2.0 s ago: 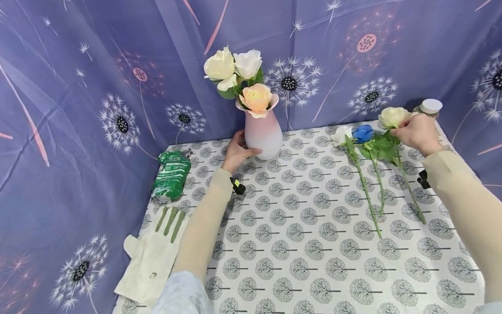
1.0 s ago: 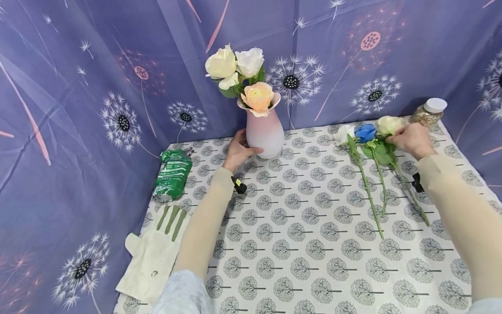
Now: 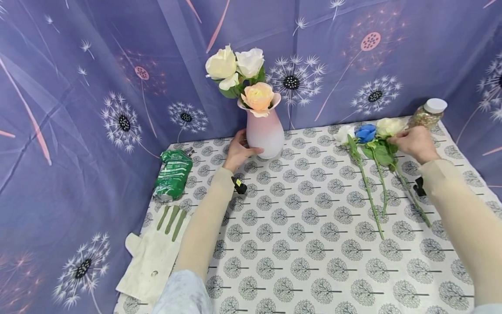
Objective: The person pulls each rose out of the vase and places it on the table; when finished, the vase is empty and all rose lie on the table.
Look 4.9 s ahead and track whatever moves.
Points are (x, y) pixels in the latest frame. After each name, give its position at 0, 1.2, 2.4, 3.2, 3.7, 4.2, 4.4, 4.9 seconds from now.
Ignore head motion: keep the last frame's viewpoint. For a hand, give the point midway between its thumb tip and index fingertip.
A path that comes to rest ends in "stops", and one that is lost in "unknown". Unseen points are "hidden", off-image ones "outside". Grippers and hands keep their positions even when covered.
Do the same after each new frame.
peach rose: (258, 96) (258, 96) (258, 96) (258, 95) (257, 95) (257, 89) (259, 83) (262, 73)
right hand: (396, 143) (379, 120) (301, 99) (259, 105) (259, 107) (261, 100) (262, 98) (264, 94)

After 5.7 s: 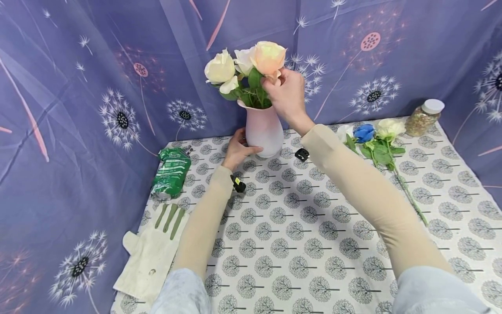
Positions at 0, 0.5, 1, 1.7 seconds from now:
peach rose: (268, 58) (274, 41) (283, 23) hidden
right hand: (269, 80) (270, 63) (274, 48) unknown

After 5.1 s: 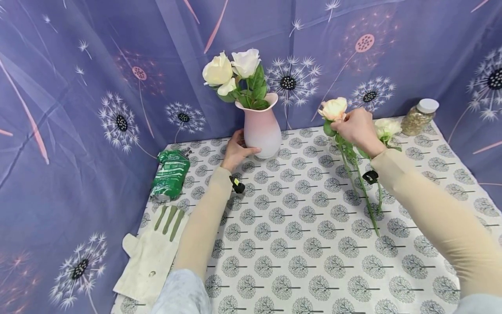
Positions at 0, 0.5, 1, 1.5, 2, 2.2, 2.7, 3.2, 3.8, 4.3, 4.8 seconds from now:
peach rose: (333, 109) (333, 125) (332, 133) (330, 138) (330, 140) stops
right hand: (337, 129) (337, 141) (335, 149) (333, 154) (336, 156) (336, 156) (335, 155) (335, 152) (333, 137) (319, 122) (301, 110)

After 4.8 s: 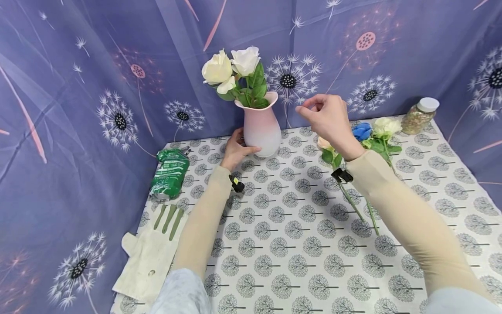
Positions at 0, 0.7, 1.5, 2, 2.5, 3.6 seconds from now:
white rose: (245, 61) (245, 61) (245, 61) (246, 60) (247, 60) (251, 53)
right hand: (301, 109) (268, 96) (253, 91) (253, 92) (253, 90) (257, 88)

